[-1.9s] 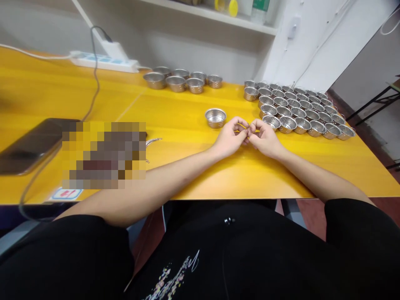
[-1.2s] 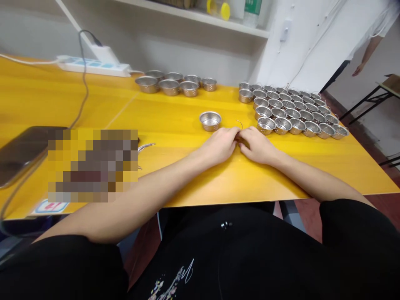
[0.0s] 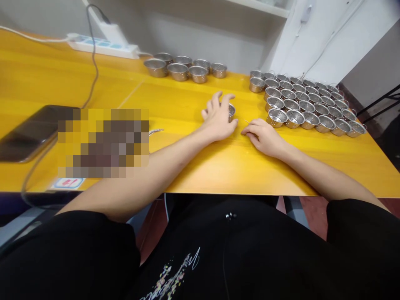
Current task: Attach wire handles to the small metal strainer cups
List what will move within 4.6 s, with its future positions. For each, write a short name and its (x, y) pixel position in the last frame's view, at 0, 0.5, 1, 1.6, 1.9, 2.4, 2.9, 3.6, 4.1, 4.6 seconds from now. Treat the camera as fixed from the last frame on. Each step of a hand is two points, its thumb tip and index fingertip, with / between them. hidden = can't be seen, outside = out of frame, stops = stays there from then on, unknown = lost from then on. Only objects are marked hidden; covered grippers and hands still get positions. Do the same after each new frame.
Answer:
small perforated steel strainer cup: (226, 112) (225, 111) (224, 111) (224, 111) (224, 111) (224, 111) (224, 111) (224, 111) (224, 111) (236, 115)
thin curved wire handle: (247, 124) (250, 121) (252, 119) (255, 137) (254, 138) (255, 135) (250, 123) (254, 124) (249, 130) (255, 125)
left hand: (233, 122)/(234, 97) (238, 124)/(245, 99) (245, 123)/(253, 116) (243, 140)/(245, 141) (240, 141)/(244, 143) (243, 139)/(244, 138) (242, 131)/(244, 133) (251, 126)/(252, 130) (248, 106)/(246, 98) (239, 126)/(240, 96)
right hand: (248, 133)/(240, 136) (249, 139)/(241, 140) (255, 134)/(254, 130) (259, 132)/(256, 124) (259, 134)/(256, 126) (255, 127)/(260, 120) (254, 125)/(260, 124) (243, 133)/(253, 133) (243, 127)/(245, 130) (252, 117)/(252, 130)

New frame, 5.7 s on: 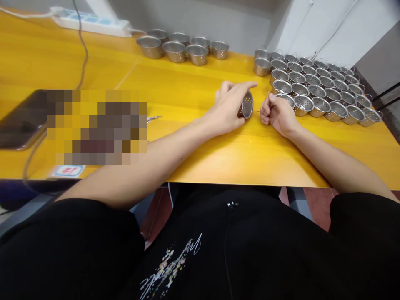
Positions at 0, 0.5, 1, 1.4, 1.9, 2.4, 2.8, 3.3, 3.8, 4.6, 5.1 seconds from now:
small perforated steel strainer cup: (245, 105) (248, 108) (248, 109) (248, 111) (248, 112) (248, 114) (248, 114) (248, 114) (250, 114) (251, 122) (252, 131)
thin curved wire handle: (264, 101) (259, 108) (258, 109) (256, 110) (255, 111) (256, 112) (256, 110) (256, 111) hidden hidden hidden
left hand: (242, 120)/(256, 86) (250, 123)/(263, 89) (249, 123)/(261, 90) (248, 125)/(263, 93) (251, 127)/(263, 95) (250, 128)/(263, 97) (250, 130)/(262, 102) (251, 129)/(262, 104) (268, 124)/(264, 111) (267, 108)/(263, 115) (270, 116)/(266, 122)
right hand: (272, 79)/(269, 111) (261, 95)/(266, 120) (256, 98)/(266, 121) (249, 104)/(268, 121) (249, 108)/(268, 120) (250, 105)/(268, 119) (254, 104)/(259, 119) (254, 105)/(259, 120) (246, 113)/(264, 128) (246, 109)/(263, 130) (247, 117)/(268, 136)

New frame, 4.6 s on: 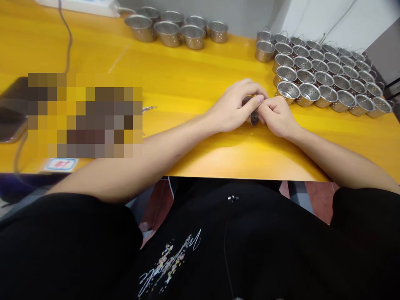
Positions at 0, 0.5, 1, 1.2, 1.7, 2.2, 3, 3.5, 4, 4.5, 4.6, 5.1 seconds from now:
small perforated steel strainer cup: (252, 112) (253, 122) (253, 121) (253, 119) (253, 116) (255, 118) (253, 116) (254, 118) (254, 121) (254, 122) (254, 121) (254, 118)
left hand: (270, 96)/(265, 105) (273, 106)/(268, 113) (269, 105)/(267, 100) (268, 108)/(260, 104) (270, 123)/(258, 117) (266, 123)/(258, 118) (267, 125)/(256, 116) (262, 122)/(260, 116) (257, 116)/(261, 118) stops
right hand: (247, 98)/(265, 122) (248, 107)/(270, 128) (247, 108)/(258, 125) (249, 109)/(257, 120) (255, 113)/(259, 117) (256, 115)/(261, 117) (247, 110)/(261, 114) (250, 110)/(262, 116) (250, 112)/(262, 117) (245, 114)/(265, 116) (247, 113)/(263, 116) (254, 113)/(259, 116)

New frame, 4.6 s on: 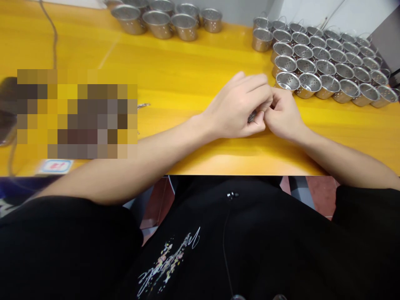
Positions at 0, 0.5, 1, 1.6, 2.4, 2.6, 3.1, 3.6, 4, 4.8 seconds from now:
small perforated steel strainer cup: (252, 115) (251, 112) (253, 118) (252, 114) (253, 116) (253, 116) (250, 110) (249, 111) (249, 112) (249, 105)
left hand: (255, 110)/(258, 112) (256, 110)/(259, 110) (258, 111)/(261, 112) (259, 110)/(260, 113) (257, 108)/(261, 111) (257, 109)/(260, 111) (260, 83)/(256, 95) (260, 101)/(248, 95) (261, 103)/(250, 98) (239, 75)/(228, 78)
right hand: (245, 107)/(262, 110) (252, 107)/(257, 110) (242, 105)/(260, 109) (248, 106)/(261, 109) (250, 107)/(264, 110) (248, 106)/(264, 109) (240, 96)/(256, 106) (241, 98)/(257, 109) (242, 100)/(258, 110) (246, 91)/(255, 108)

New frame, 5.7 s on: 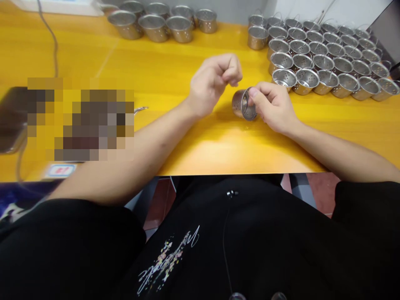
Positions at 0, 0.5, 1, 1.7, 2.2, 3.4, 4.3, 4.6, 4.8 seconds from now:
small perforated steel strainer cup: (245, 103) (245, 104) (245, 104) (238, 116) (238, 119) (238, 122) (247, 127) (248, 130) (249, 130)
thin curved wire handle: (248, 98) (248, 99) (248, 99) hidden hidden hidden (250, 114) (251, 118) (251, 119)
left hand: (233, 79)/(219, 79) (229, 76)/(216, 84) (235, 83)/(217, 84) (235, 88)/(220, 86) (237, 90)/(223, 86) (245, 94)/(231, 94) (254, 111)/(245, 100) (243, 116)/(244, 99) (241, 114)/(243, 100)
right hand: (242, 84)/(252, 105) (242, 85)/(250, 105) (239, 88)/(251, 106) (241, 117)/(247, 123) (238, 126)/(243, 126) (239, 128)/(246, 131) (248, 112)/(250, 122) (247, 116)/(246, 125) (241, 115)/(246, 125)

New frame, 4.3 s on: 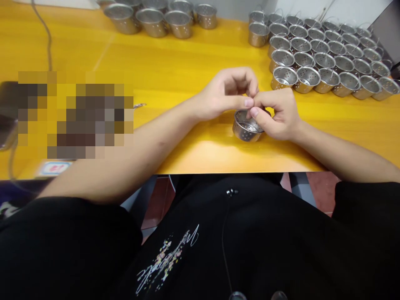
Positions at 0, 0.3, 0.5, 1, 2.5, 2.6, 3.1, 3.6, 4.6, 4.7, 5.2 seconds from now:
small perforated steel strainer cup: (248, 126) (249, 129) (249, 129) (250, 128) (255, 118) (255, 117) (255, 117) (250, 117) (243, 94) stops
thin curved wire handle: (251, 112) (251, 116) (252, 117) (253, 116) (261, 106) (261, 105) (260, 105) (252, 102) (245, 94) stops
left hand: (256, 109)/(246, 98) (243, 114)/(245, 97) (242, 112)/(243, 99) (248, 114)/(243, 101) (267, 99)/(248, 92) (266, 92)/(248, 91) (264, 98)/(249, 91) (260, 83)/(247, 79) (234, 84)/(223, 82) (233, 83)/(220, 81) (244, 81)/(241, 76)
right hand: (249, 110)/(251, 121) (248, 114)/(247, 123) (242, 113)/(247, 124) (247, 114)/(249, 125) (253, 97)/(255, 107) (252, 95)/(254, 106) (248, 95)/(255, 103) (243, 97)/(250, 104) (239, 105)/(239, 96) (238, 106)/(238, 97) (242, 109)/(236, 98)

